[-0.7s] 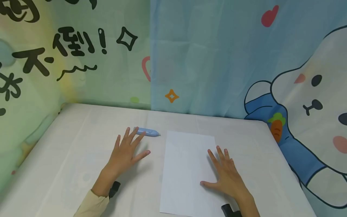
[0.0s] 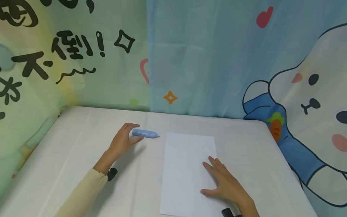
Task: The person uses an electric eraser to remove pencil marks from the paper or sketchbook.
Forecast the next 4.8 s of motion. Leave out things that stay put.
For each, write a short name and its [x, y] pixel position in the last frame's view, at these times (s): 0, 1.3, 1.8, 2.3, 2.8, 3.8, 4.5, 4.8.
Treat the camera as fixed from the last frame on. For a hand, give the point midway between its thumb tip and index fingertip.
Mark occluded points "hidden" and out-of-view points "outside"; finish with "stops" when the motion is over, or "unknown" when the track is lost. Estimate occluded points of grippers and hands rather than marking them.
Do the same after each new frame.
light blue electric eraser: [145, 134] [148, 134] [148, 132] [147, 128] [146, 130] [168, 130] [175, 130] [176, 130]
left hand: [155, 130] [158, 133] [160, 130] [160, 125] [160, 125] [183, 128] [190, 130] [191, 129]

